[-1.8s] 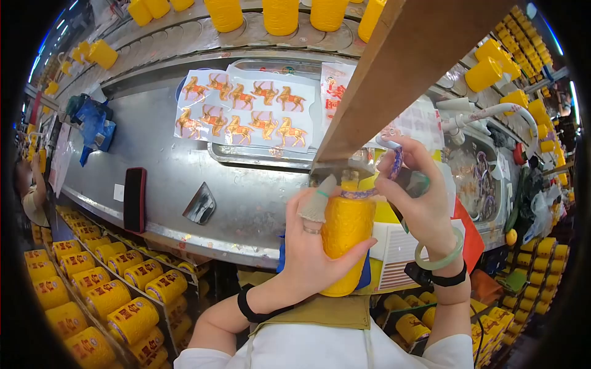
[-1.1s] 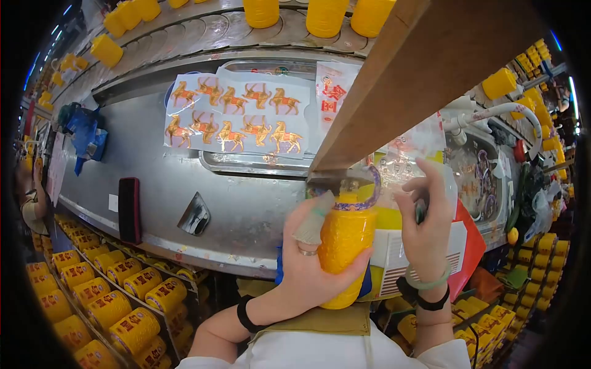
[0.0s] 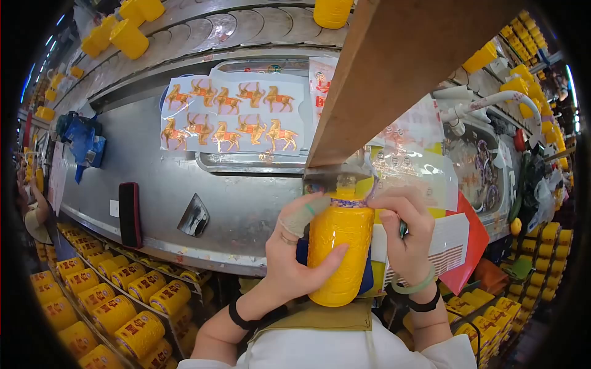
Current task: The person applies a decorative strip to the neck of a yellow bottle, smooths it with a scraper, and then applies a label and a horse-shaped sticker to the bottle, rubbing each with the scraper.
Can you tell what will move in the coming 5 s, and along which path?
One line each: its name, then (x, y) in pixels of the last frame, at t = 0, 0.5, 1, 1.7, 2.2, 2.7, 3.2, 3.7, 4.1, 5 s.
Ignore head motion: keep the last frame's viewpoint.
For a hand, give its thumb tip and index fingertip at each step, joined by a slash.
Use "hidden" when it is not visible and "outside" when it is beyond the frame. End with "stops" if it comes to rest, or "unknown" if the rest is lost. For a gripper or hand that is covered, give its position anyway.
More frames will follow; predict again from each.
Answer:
purple patterned decorative strip: (353, 203) (347, 203) (334, 206) (342, 203) (348, 200) (349, 204) (344, 205) stops
small green scraper: (404, 229) (403, 229) (382, 243) (378, 239) (402, 238) (396, 236) (394, 241) (412, 232) (398, 237) (400, 234)
left hand: (342, 248)/(324, 203) (338, 255)/(320, 202) (344, 256)/(329, 210) (345, 255)/(330, 206) (359, 253)/(336, 202) (363, 253)/(346, 208) (361, 255)/(337, 205) (349, 255)/(324, 199) (359, 253)/(341, 207) (347, 257)/(318, 197)
right hand: (376, 215)/(373, 202) (379, 215)/(376, 205) (359, 226)/(361, 212) (361, 225)/(366, 214) (373, 218)/(373, 202) (365, 219)/(366, 205) (365, 227)/(363, 209) (379, 218)/(378, 202) (365, 225)/(363, 209) (374, 223)/(372, 202)

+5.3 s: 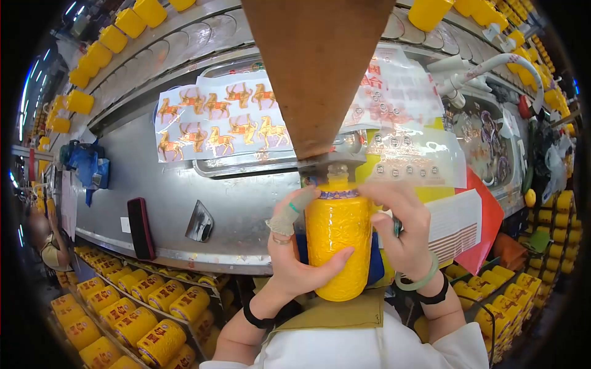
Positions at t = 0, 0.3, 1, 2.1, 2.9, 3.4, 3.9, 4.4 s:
purple patterned decorative strip: (339, 195) (337, 195) (337, 195) (338, 192) (350, 192) (338, 195) (355, 192) (336, 195)
small green scraper: (397, 227) (395, 230) (395, 230) (410, 250) (380, 299) (388, 236) (372, 276) (401, 236)
left hand: (346, 247)/(312, 195) (343, 248)/(314, 198) (342, 250)/(315, 196) (256, 257)/(242, 228) (296, 193)/(313, 171) (307, 234)/(321, 193) (286, 195)/(326, 181) (297, 233)/(320, 189)
right hand: (368, 214)/(365, 191) (363, 219)/(359, 194) (363, 219)/(358, 194) (388, 247)/(389, 219) (351, 301)/(356, 259) (349, 242)/(358, 196) (346, 282)/(369, 222) (363, 239)/(370, 199)

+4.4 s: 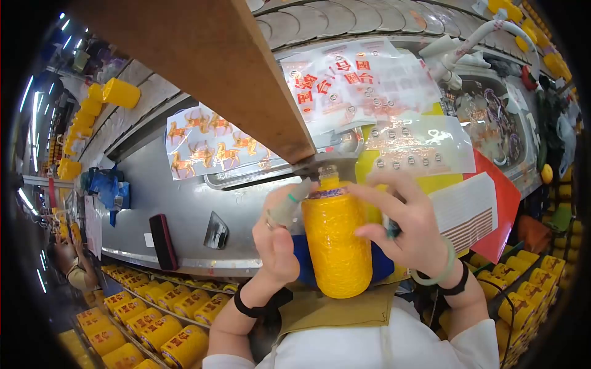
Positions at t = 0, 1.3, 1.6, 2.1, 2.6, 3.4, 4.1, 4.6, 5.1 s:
purple patterned decorative strip: (328, 194) (347, 189) (348, 188) (342, 191) (333, 192) (330, 194) (347, 190) (346, 185) (343, 186)
small green scraper: (392, 228) (374, 281) (374, 286) (372, 278) (400, 237) (390, 223) (377, 273) (368, 300) (373, 273)
left hand: (282, 231)/(311, 189) (285, 199)/(305, 171) (290, 199)/(306, 172) (278, 200)/(319, 183) (278, 222)/(297, 193) (283, 228)/(302, 195) (283, 203)/(306, 170) (292, 203)/(317, 184) (279, 195)/(312, 187)
right hand: (354, 234)/(356, 193) (368, 271)/(367, 225) (372, 273)/(372, 228) (364, 272)/(370, 221) (359, 252)/(366, 193) (350, 238)/(347, 193) (361, 272)/(360, 228) (368, 279)/(347, 250) (360, 272)/(370, 218)

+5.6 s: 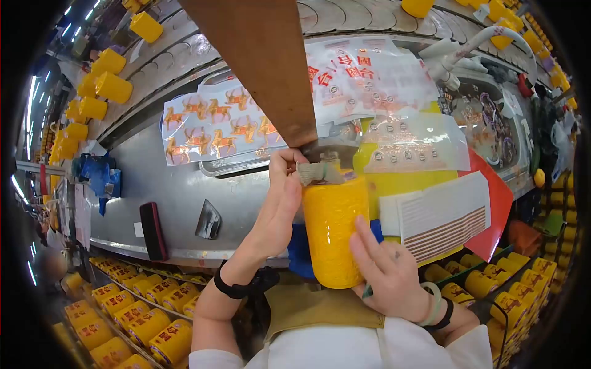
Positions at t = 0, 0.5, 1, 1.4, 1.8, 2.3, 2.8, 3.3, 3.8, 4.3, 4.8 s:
purple patterned decorative strip: (345, 173) (344, 177) (343, 181) (334, 183) (331, 168) stops
small green scraper: (367, 292) (367, 281) (445, 241) (441, 230) (434, 249) (418, 281) (396, 298) (397, 284) (397, 284) (397, 285) (402, 282)
thin gold strip: hidden hidden hidden hidden (436, 228) (376, 269) (351, 288) (352, 281) stops
left hand: (292, 179)/(314, 165) (305, 181)/(331, 172) (336, 222)/(327, 181) (335, 300)/(293, 222) (338, 269)/(306, 227) (338, 270)/(311, 234) (334, 270)/(306, 239) (343, 281)/(305, 234) (340, 281)/(302, 236) (343, 282)/(346, 285) (336, 277)/(337, 280)
right hand: (366, 273)/(354, 233) (366, 262)/(353, 226) (424, 234)/(432, 224) (424, 233)/(433, 225) (443, 230)/(445, 226) (392, 273)/(395, 271) (363, 297)/(368, 294) (364, 282)/(371, 279) (365, 280)/(370, 278) (365, 280)/(371, 279) (370, 278)/(375, 275)

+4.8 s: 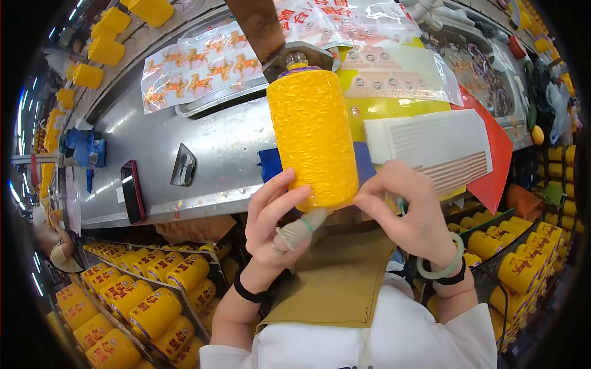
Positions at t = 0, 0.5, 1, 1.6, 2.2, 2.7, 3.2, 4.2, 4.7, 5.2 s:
small green scraper: (402, 206) (404, 203) (405, 202) (405, 199) (403, 199) (408, 202) (403, 200) (398, 202) (405, 193) (390, 194)
left hand: (319, 206)/(318, 205) (315, 205)/(307, 202) (314, 207)/(298, 193) (319, 208)/(307, 197) (322, 209)/(315, 200) (311, 208)/(282, 195) (318, 206)/(285, 194) (320, 206)/(295, 190) (316, 204)/(290, 186) (315, 205)/(298, 191)
right hand: (360, 201)/(367, 198) (363, 202)/(368, 197) (364, 200)/(369, 196) (365, 198)/(369, 194) (365, 198)/(368, 194) (367, 200)/(371, 197) (365, 200)/(369, 195) (357, 203)/(365, 199) (368, 194)/(374, 188) (351, 201)/(358, 186)

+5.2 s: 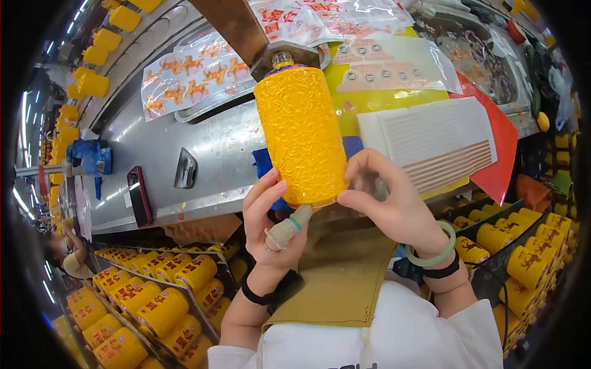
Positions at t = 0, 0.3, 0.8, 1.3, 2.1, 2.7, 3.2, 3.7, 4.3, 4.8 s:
purple patterned decorative strip: (284, 68) (285, 68) (285, 69) (284, 70) (297, 71) (300, 74) (301, 74) (297, 70) (286, 77) (286, 77)
small green scraper: (380, 188) (380, 185) (389, 183) (425, 159) (352, 194) (337, 211) (350, 190) (348, 198) hidden hidden
thin gold strip: (324, 204) (325, 204) (328, 203) (332, 203) (315, 207) (307, 209) (311, 208) (311, 209) hidden hidden
left hand: (308, 202)/(286, 189) (307, 203)/(286, 186) (315, 200)/(332, 200) (327, 203)/(327, 204) (222, 60)/(273, 70) (218, 64)/(278, 72) (227, 64)/(268, 71) (219, 58)/(281, 62) (226, 103)/(228, 87) (219, 110)/(233, 94)
right hand: (340, 197)/(348, 182) (340, 199)/(347, 180) (357, 172)/(351, 175) (396, 137)/(383, 144) (323, 205)/(341, 121) (337, 194)/(317, 121) (327, 186)/(344, 113) (334, 200)/(335, 120) (463, 49)/(455, 44) (409, 6)/outside

